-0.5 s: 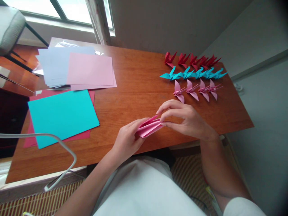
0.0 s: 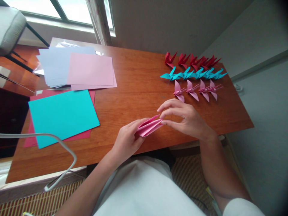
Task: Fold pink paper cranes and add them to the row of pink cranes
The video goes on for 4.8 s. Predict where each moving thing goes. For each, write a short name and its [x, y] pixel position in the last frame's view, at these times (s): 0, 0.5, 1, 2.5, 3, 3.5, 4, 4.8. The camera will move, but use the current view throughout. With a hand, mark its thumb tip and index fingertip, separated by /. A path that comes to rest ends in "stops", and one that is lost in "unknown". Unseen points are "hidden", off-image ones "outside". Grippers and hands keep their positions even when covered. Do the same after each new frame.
partly folded pink paper crane: [149, 127] [149, 127] [149, 127] [148, 127] [142, 119] [148, 120] [140, 115] [146, 119]
left hand: [143, 133]/[151, 121] [143, 133]/[150, 121] [143, 133]/[151, 121] [144, 132]/[151, 121] [144, 127]/[146, 122] [146, 127]/[147, 126] [142, 121]/[143, 122] [151, 129]/[147, 128]
right hand: [162, 122]/[161, 121] [163, 122]/[161, 123] [163, 121]/[161, 124] [159, 123]/[157, 125] [148, 128]/[148, 110] [147, 120]/[147, 120] [144, 122]/[144, 121] [150, 125]/[147, 125]

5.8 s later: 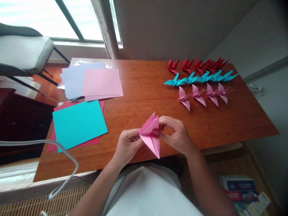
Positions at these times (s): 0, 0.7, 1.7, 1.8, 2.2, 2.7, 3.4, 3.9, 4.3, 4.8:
partly folded pink paper crane: [151, 133] [155, 134] [155, 140] [155, 141] [154, 141] [154, 142] [153, 133] [148, 140] [151, 130] [148, 133]
left hand: [154, 138]/[154, 137] [156, 143]/[156, 142] [155, 145]/[152, 148] [155, 145]/[152, 148] [154, 145]/[151, 149] [154, 145]/[153, 147] [153, 138]/[150, 145] [146, 135]/[148, 132] [137, 130]/[152, 134] [151, 144]/[154, 146]
right hand: [153, 133]/[153, 131] [145, 137]/[148, 115] [145, 143]/[143, 113] [145, 143]/[142, 116] [144, 145]/[141, 121] [144, 145]/[140, 121] [148, 134]/[148, 134] [148, 144]/[145, 135] [152, 128]/[151, 127] [147, 132]/[149, 130]

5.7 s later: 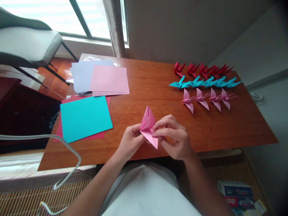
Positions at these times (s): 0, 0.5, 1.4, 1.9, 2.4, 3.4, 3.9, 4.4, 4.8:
partly folded pink paper crane: [149, 127] [154, 132] [153, 125] [156, 128] [156, 128] [158, 130] stops
left hand: [155, 134]/[154, 134] [157, 139]/[160, 138] [158, 135]/[157, 138] [157, 133]/[157, 137] [155, 131]/[156, 133] [158, 138]/[161, 136] stops
right hand: [159, 135]/[153, 138] [149, 134]/[155, 110] [151, 130]/[153, 130] [153, 128]/[154, 129] [154, 127]/[156, 129] [173, 126]/[169, 123] [173, 129]/[170, 130] stops

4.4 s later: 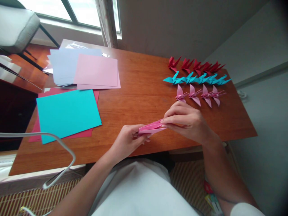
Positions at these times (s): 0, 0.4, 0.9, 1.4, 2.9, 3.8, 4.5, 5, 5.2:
right hand: [164, 124]/[163, 125] [165, 123]/[163, 126] [166, 124]/[163, 126] [166, 125]/[165, 129] [166, 126]/[166, 130] [166, 126]/[165, 129] [167, 126]/[163, 128] [167, 126]/[166, 127] [167, 124]/[166, 127]

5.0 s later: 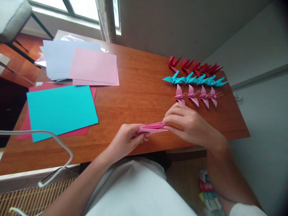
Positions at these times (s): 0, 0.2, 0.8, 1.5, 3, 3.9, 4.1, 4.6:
partly folded pink paper crane: [152, 128] [151, 128] [145, 121] [150, 121] [139, 116] [138, 117] [139, 124] [140, 120]
left hand: [147, 135]/[151, 135] [148, 134]/[151, 135] [149, 127]/[148, 129] [150, 127]/[147, 131] [145, 125]/[143, 126] [146, 128]/[145, 125] [147, 130]/[146, 122] [146, 129]/[146, 129]
right hand: [166, 126]/[164, 127] [166, 124]/[165, 127] [146, 119]/[145, 121] [153, 113]/[156, 123] [143, 119]/[144, 124] [146, 125]/[143, 119] [146, 129]/[142, 131] [148, 126]/[143, 126]

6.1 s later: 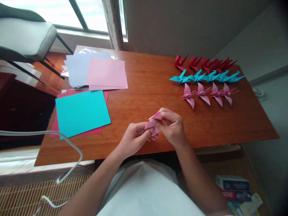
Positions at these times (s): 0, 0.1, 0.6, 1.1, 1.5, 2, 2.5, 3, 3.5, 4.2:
partly folded pink paper crane: [153, 124] [153, 123] [155, 123] [149, 116] [148, 116] [148, 117] [148, 119] [153, 123] [154, 121] [158, 118]
left hand: [157, 130]/[157, 136] [156, 129]/[156, 137] [155, 127]/[158, 135] [155, 124]/[155, 127] [155, 125]/[154, 128] [143, 119]/[150, 122] [151, 123]/[153, 123] [157, 127]/[157, 129] [160, 131]/[156, 132] [157, 128]/[155, 131]
right hand: [151, 121]/[153, 126] [151, 119]/[150, 123] [157, 109]/[152, 113] [155, 120]/[151, 108] [155, 122]/[153, 116] [156, 124]/[146, 123] [154, 120]/[155, 117] [149, 115]/[155, 122] [151, 112]/[157, 121] [161, 106]/[164, 116]

